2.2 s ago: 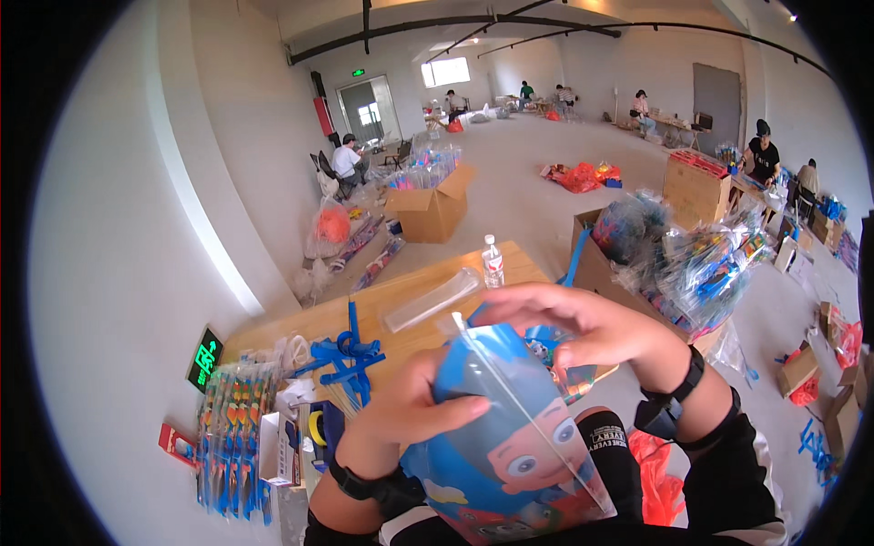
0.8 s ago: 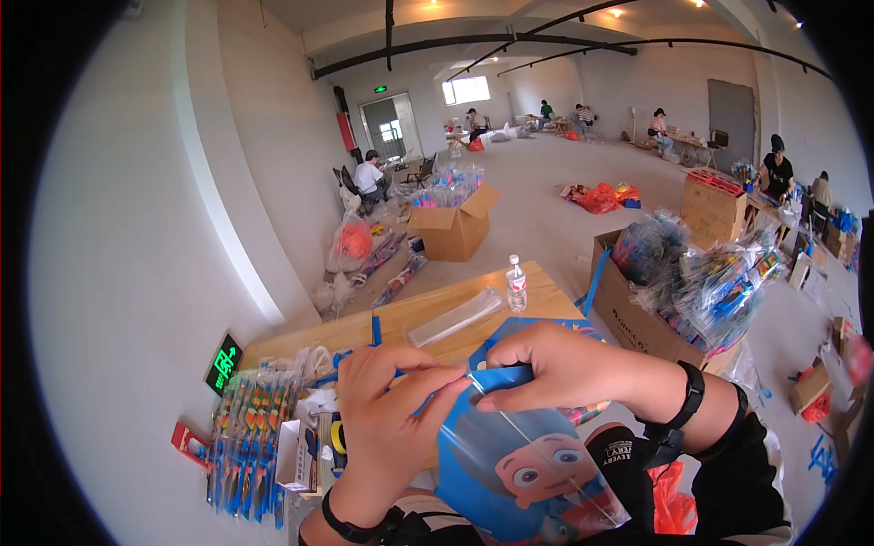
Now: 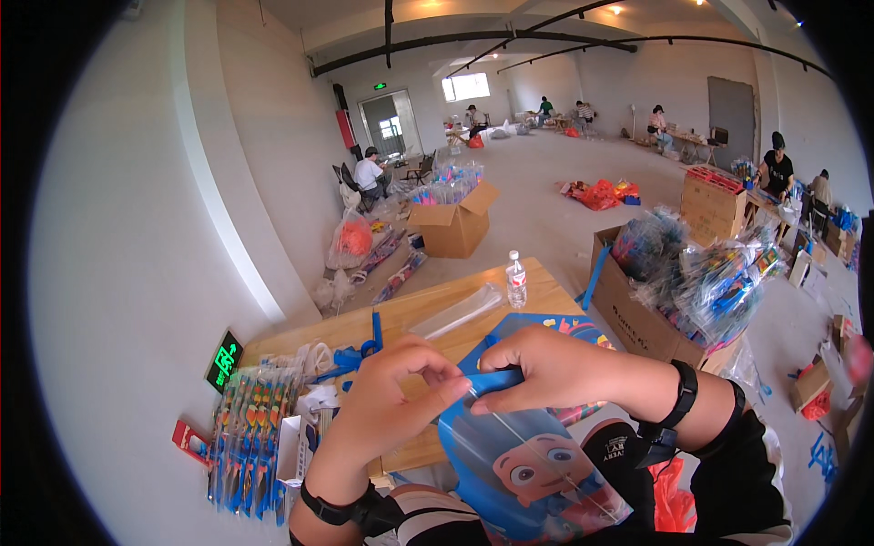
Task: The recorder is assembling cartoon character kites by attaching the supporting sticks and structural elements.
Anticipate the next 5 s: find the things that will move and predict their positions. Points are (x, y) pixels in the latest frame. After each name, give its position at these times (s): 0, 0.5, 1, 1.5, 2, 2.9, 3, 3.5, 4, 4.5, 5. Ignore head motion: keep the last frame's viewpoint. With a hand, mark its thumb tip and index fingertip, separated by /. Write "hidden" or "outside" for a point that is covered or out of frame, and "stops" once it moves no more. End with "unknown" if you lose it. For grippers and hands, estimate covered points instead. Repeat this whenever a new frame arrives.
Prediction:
blue cartoon kite with spine stick: (535, 471) (548, 468) (639, 438) (697, 435) (711, 430) (722, 434) (723, 432) (674, 404) (586, 399) (575, 429) (567, 448)
blue cartoon kite sheet: (519, 328) (519, 328) (519, 328) (525, 357) (526, 362) (521, 379) (521, 379) (475, 386) stops
left hand: (453, 376)/(451, 384) (477, 399)/(472, 393) (512, 436)/(512, 423) (523, 430)/(520, 399) (520, 412)/(522, 390) (480, 418)/(486, 432) (483, 426)/(484, 443) (584, 446)/(608, 426) (507, 436)/(504, 406) (464, 487)/(464, 454) (336, 458)/(333, 455)
right hand: (476, 412)/(516, 395) (499, 406)/(526, 391) (760, 345)/(759, 324) (821, 322)/(818, 318) (820, 313)/(821, 335) (839, 348)/(838, 313) (840, 349)/(840, 312) (683, 283)/(688, 283) (593, 268)/(605, 270) (632, 310)/(646, 309) (630, 343)/(636, 335)

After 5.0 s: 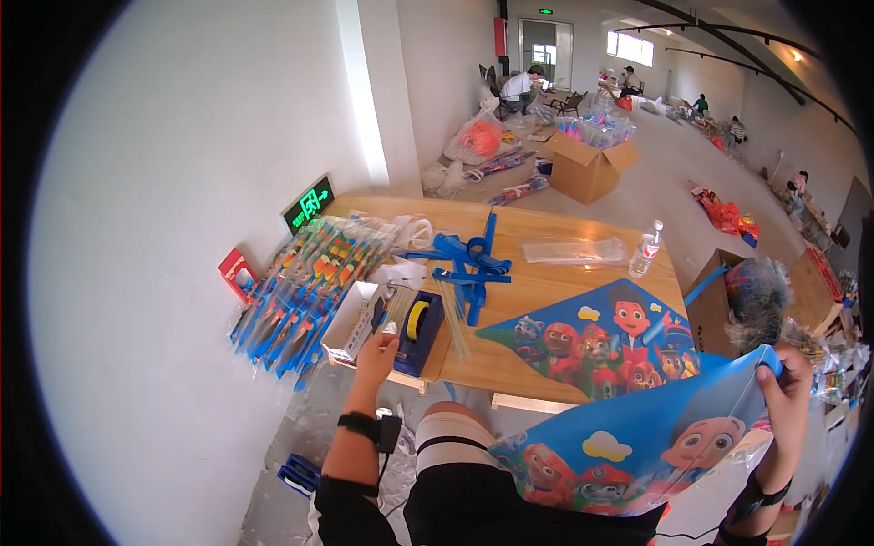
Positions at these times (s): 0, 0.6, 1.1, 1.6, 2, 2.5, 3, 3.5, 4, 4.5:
blue cartoon kite with spine stick: (655, 444) (665, 458) (681, 450) (687, 444) (687, 464) (682, 487) (667, 487) (654, 482) (660, 473) (640, 455)
piece of clear tape: hidden hidden hidden hidden (420, 355) (645, 377) (644, 407) (632, 412) (645, 377) (676, 365)
left hand: (397, 343)/(394, 339) (389, 322)/(401, 347) (391, 365)/(391, 374) (392, 370)/(384, 372) (412, 361)/(430, 368) (623, 408)/(650, 393) (634, 412)/(645, 394) (628, 406)/(633, 361) (635, 384)/(638, 374) (653, 373)/(659, 370)
right hand: (760, 373)/(766, 368) (768, 399)/(775, 379) (773, 396)/(780, 378) (761, 413)/(768, 401) (729, 480)/(737, 458) (666, 470)/(670, 459) (656, 472)/(657, 455) (647, 458)/(642, 437) (666, 439)/(653, 423) (654, 386)/(647, 367)

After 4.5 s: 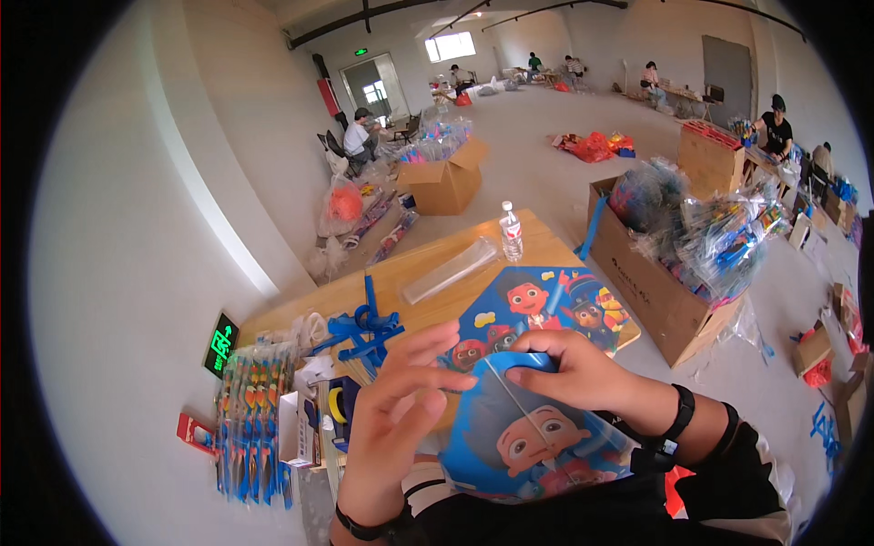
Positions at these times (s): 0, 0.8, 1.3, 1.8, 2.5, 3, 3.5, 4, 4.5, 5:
blue cartoon kite with spine stick: (539, 440) (531, 433) (532, 433) (531, 433) (531, 434) (529, 436) (528, 439) (529, 449) (530, 454) (527, 460)
piece of clear tape: (471, 371) (470, 353) (463, 348) (459, 356) (457, 351) (456, 348) (455, 357) (452, 384) (465, 381) hidden
left hand: (439, 393)/(461, 381) (434, 366)/(468, 358) (424, 358)/(458, 350) (416, 364)/(456, 357) unknown
right hand: (513, 377)/(501, 363) (504, 373)/(499, 366) (501, 372)/(495, 366) (500, 370)/(496, 366) (500, 373)/(496, 367) (495, 378)/(492, 373) (484, 390)/(485, 372) (487, 400)/(496, 388) (485, 408)/(486, 387) (486, 416)/(486, 388)

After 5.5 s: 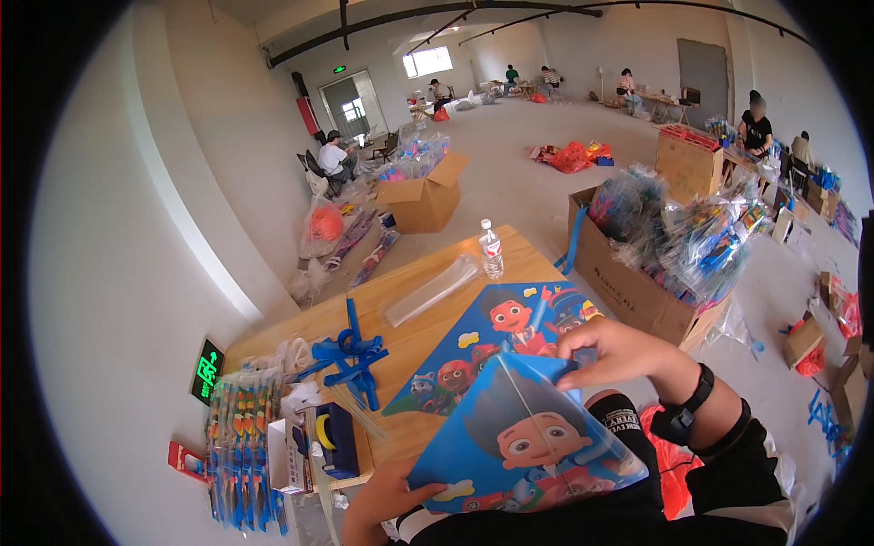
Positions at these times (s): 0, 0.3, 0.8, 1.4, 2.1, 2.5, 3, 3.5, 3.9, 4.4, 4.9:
blue cartoon kite with spine stick: (530, 444) (524, 441) (526, 392) (512, 368) (515, 364) (515, 359) (513, 354) stops
left hand: (447, 491)/(445, 468) (417, 468)/(417, 456) (425, 384)/(418, 383) (443, 364)/(440, 363) (444, 352)/(441, 348) (445, 350)/(440, 347) (449, 350)/(444, 343) (493, 388)/(486, 368) (479, 401)/(470, 382) stops
right hand: (565, 393)/(561, 375) (603, 401)/(593, 391) (572, 295)/(563, 285) (544, 333)/(537, 316) (541, 359)/(543, 334) (537, 402)/(535, 372) (539, 390)/(538, 362) (543, 386)/(544, 356) stops

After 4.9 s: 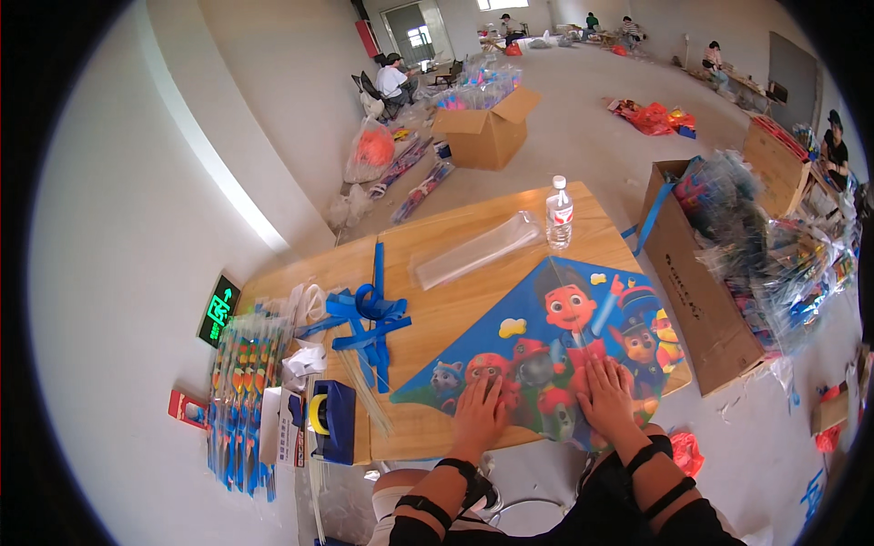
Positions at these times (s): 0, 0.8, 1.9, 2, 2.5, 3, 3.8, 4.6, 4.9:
thin white kite stick: hidden hidden hidden hidden hidden (560, 427) (663, 426) stops
left hand: (502, 405)/(501, 380) (510, 406)/(516, 384) (393, 416)/(387, 423) (392, 417)/(386, 424) (457, 505)/(461, 507) (494, 483)/(491, 477) (299, 400)/(296, 397) (293, 387)/(290, 383) (291, 388)/(288, 383)
right hand: (581, 397)/(592, 363) (590, 395)/(598, 362) (637, 445)/(631, 444) (640, 444)/(635, 443) (633, 447)/(629, 443) (548, 465)/(544, 456) (637, 487)/(635, 487) (633, 491)/(637, 491) (631, 490)/(636, 490)

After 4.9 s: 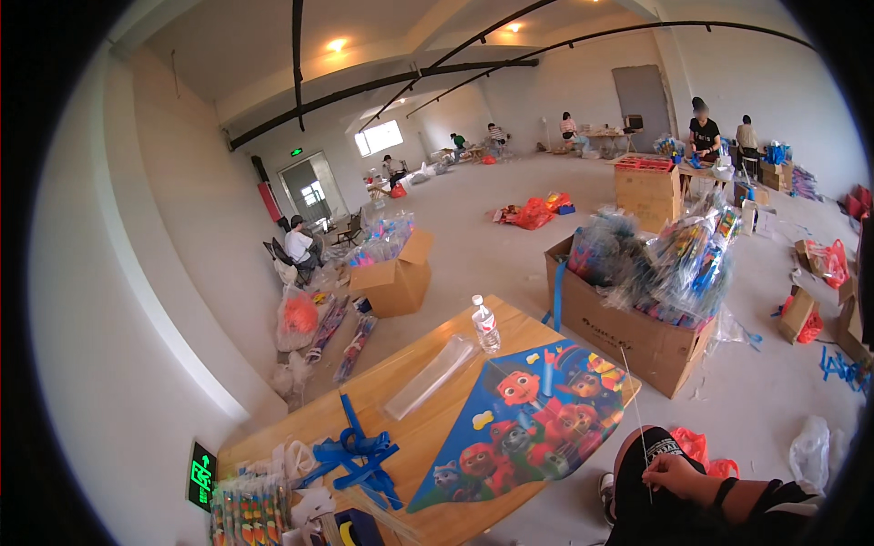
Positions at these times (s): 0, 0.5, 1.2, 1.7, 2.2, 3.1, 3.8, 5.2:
thin white kite stick: (639, 420) (606, 440) (667, 390) (677, 428) (666, 427) (618, 412) (507, 480) (539, 472)
left hand: (304, 535)/(299, 532) (286, 536)/(284, 536) (557, 537)/(556, 530) outside outside outside/(575, 544) (546, 526)/(541, 528) unknown
right hand: (645, 477)/(649, 476) (638, 484)/(637, 483) (634, 474)/(631, 473) (643, 486)/(640, 483) (617, 507)/(617, 504) (596, 509)/(597, 507) outside (628, 511)/(622, 509)

